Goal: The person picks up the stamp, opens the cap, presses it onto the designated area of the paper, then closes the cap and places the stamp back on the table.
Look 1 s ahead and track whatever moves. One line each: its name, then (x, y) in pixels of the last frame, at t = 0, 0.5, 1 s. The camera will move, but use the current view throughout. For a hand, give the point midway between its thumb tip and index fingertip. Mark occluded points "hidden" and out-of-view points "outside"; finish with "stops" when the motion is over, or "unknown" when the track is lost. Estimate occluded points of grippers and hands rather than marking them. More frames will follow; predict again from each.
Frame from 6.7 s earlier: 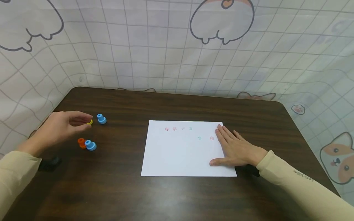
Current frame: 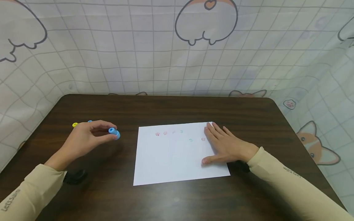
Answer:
light blue stamp: (114, 133) (117, 123) (130, 111)
light blue stamp cap: (117, 135) (120, 124) (135, 113)
left hand: (119, 132) (120, 123) (132, 110)
right hand: (202, 143) (200, 126) (202, 103)

